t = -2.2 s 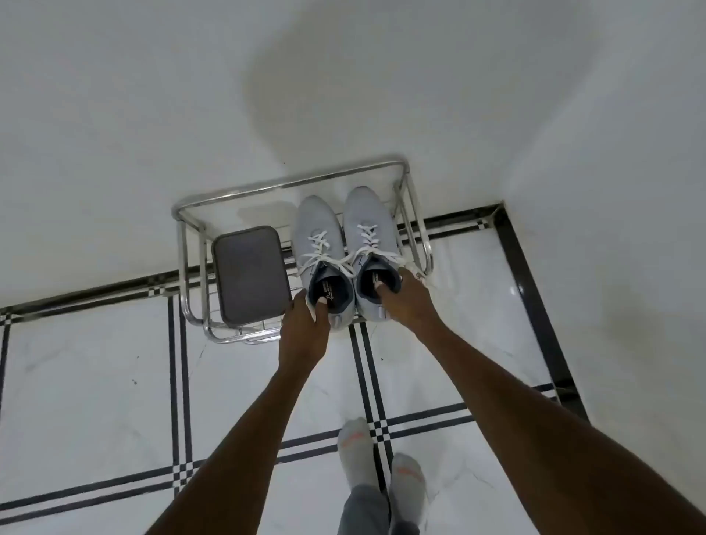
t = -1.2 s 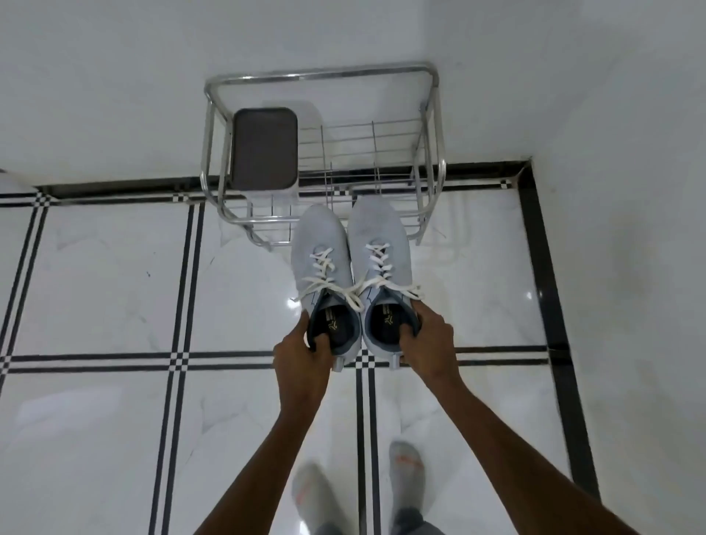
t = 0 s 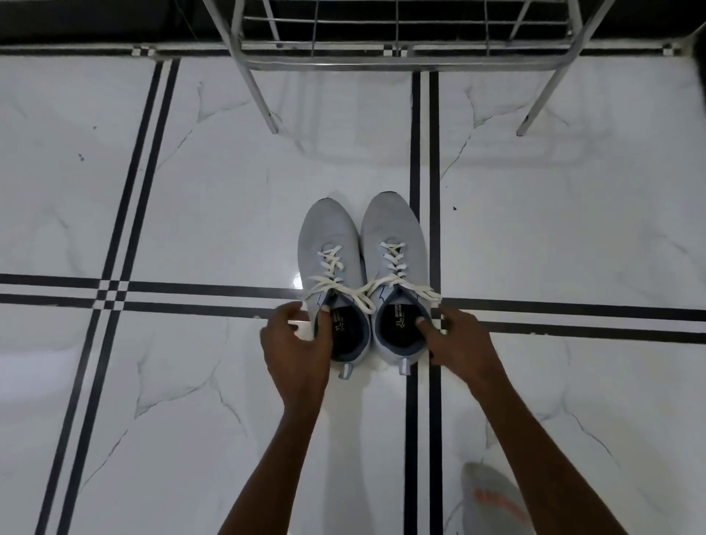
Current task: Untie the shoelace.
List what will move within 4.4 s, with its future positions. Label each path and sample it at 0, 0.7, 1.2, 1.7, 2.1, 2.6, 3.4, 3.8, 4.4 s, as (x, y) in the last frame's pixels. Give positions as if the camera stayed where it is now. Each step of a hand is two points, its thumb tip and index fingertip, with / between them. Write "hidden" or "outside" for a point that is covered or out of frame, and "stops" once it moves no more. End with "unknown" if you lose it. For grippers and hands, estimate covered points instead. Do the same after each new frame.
grey sneaker: (334, 283) (318, 300) (307, 309) stops
grey sneaker: (395, 278) (390, 276) (387, 289) (433, 280) (428, 293) stops
white shoelace: (333, 278) (313, 293) (304, 304) (306, 302) (303, 299) (303, 289) (296, 292) (296, 283) (302, 283)
left hand: (323, 307)/(304, 304) (308, 299)/(307, 295) (297, 310)/(293, 301) (296, 309)/(297, 301) (286, 306)/(284, 308) (175, 316)/(174, 315) (274, 318)/(260, 305) (311, 308)/(314, 303) (314, 311)/(322, 306)
right hand: (422, 319)/(428, 315) (330, 313)/(327, 304) (392, 298)/(391, 273) (455, 282)/(453, 266) (323, 322)/(323, 309) (413, 255)/(409, 261) (335, 314)/(349, 296) (325, 306)/(326, 307) (332, 304)/(329, 313)

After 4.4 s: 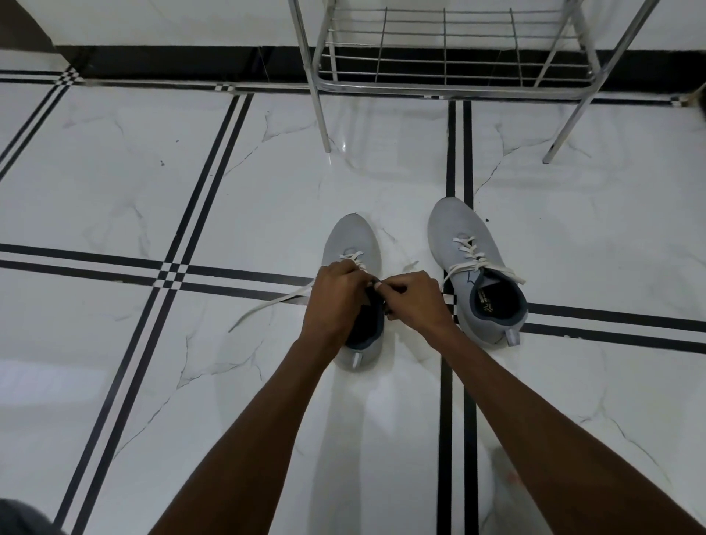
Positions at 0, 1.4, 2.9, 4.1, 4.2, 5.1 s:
grey sneaker: (356, 289) (359, 294) (355, 297) (358, 305) (357, 305) (362, 310)
white shoelace: (353, 263) (356, 269) (357, 273) (355, 280) (358, 280) (353, 288)
left hand: (363, 287)/(369, 286) (332, 292)/(334, 291) (335, 297)/(332, 296) (336, 288)/(329, 262) (357, 297)/(362, 277) (281, 257)/(283, 252)
right hand: (378, 284)/(375, 293) (358, 276)/(360, 281) (390, 244)/(411, 231) (378, 293)/(381, 296) (376, 291)/(378, 294) (385, 299)/(385, 300)

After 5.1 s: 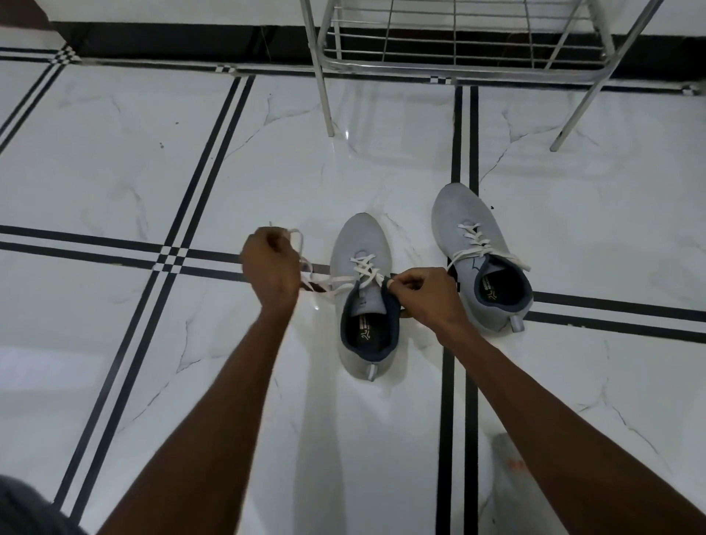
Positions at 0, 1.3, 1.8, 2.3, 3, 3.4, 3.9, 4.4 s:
left hand: (284, 239)/(287, 234) (341, 287)/(342, 283) (346, 287)/(344, 283) (358, 288)/(348, 279) (370, 281)/(378, 270) (311, 252)/(310, 246) (292, 244)/(294, 243) (299, 243)/(304, 242)
right hand: (390, 284)/(390, 285) (397, 249)/(391, 253) (385, 260)/(381, 261) (364, 282)/(381, 285) (390, 279)/(388, 280) (400, 285)/(392, 287) (398, 288)/(389, 291) (400, 292)/(392, 299)

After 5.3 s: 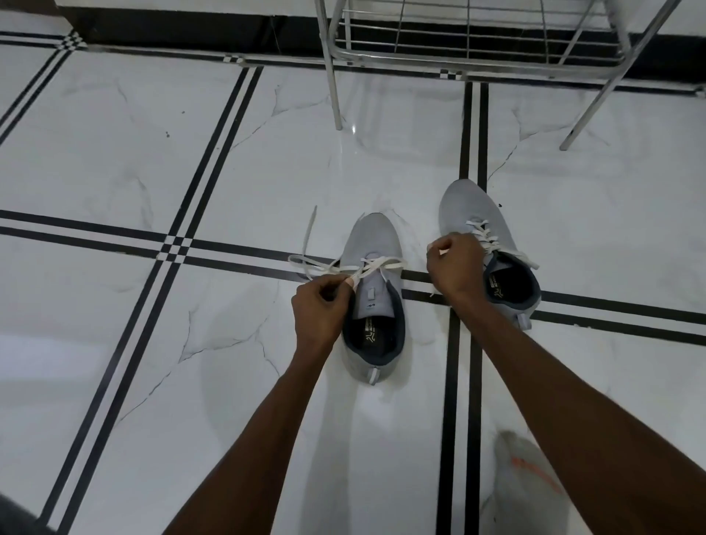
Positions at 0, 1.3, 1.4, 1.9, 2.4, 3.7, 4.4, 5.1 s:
white shoelace: (372, 266) (363, 272) (360, 271) (365, 265) (371, 266) (376, 270) (368, 272) (355, 276)
left hand: (350, 280)/(349, 278) (351, 279)/(352, 280) (349, 279)/(350, 280) (354, 284)/(351, 280) (356, 277)/(368, 262) (369, 271)/(375, 258) (345, 256)/(354, 258) (356, 279)/(356, 281)
right hand: (433, 248)/(432, 251) (362, 282)/(365, 275) (371, 271)/(374, 277) (376, 284)/(385, 289) (393, 278)/(387, 274) (395, 282)/(396, 293) (400, 288)/(396, 301) (369, 275)/(369, 275)

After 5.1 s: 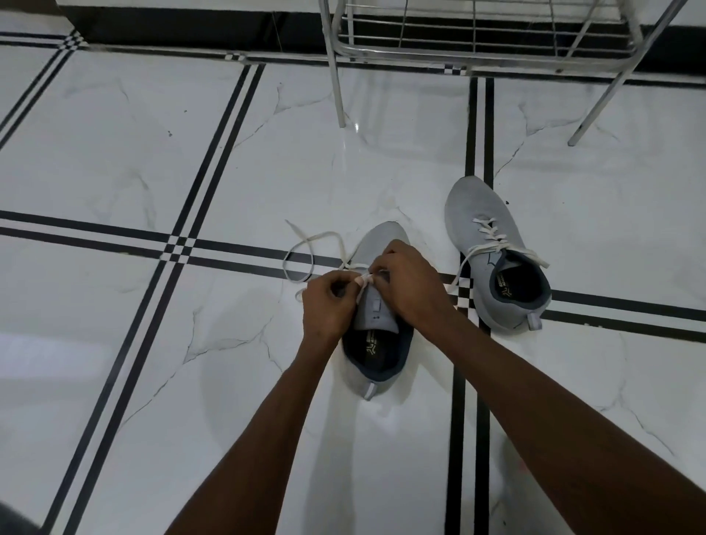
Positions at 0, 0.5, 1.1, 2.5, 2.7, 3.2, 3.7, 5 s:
white shoelace: (360, 275) (363, 274) (366, 274) (374, 270) (382, 270) (365, 261) (376, 262) (359, 269)
left hand: (361, 278)/(361, 280) (360, 283)/(359, 284) (359, 279)/(357, 280) (349, 278)/(349, 275) (368, 271)/(378, 265) (330, 254)/(337, 269) (359, 258)/(362, 263) (319, 241)/(326, 243)
right hand: (374, 274)/(373, 273) (384, 271)/(382, 263) (368, 283)/(371, 276) (402, 280)/(397, 288) (397, 276)/(390, 279) (402, 275)/(390, 274) (399, 276)/(390, 280) (401, 286)/(400, 297)

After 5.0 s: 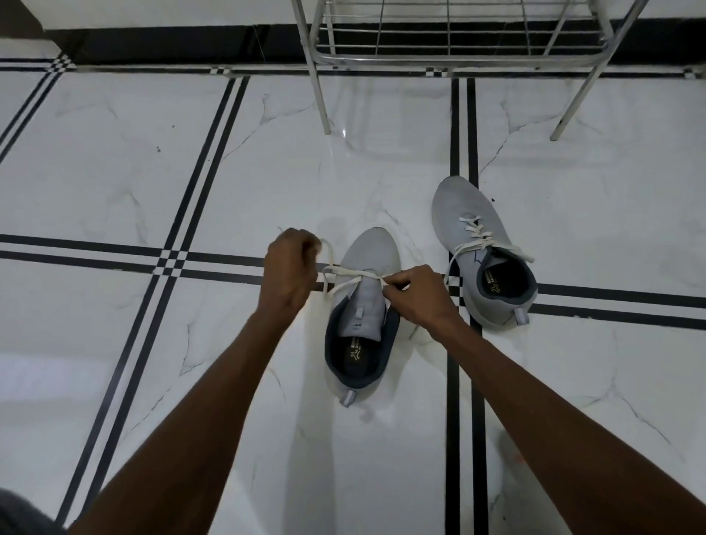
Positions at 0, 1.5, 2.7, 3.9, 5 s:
white shoelace: (347, 272) (347, 275) (357, 271) stops
left hand: (306, 248)/(313, 249) (342, 259)/(331, 271) (349, 290)/(351, 277) (339, 286)/(340, 280) (334, 290)/(332, 282)
right hand: (390, 288)/(390, 299) (390, 288)/(387, 291) (378, 254)/(396, 243) (390, 258)/(389, 237) (427, 244)/(422, 250)

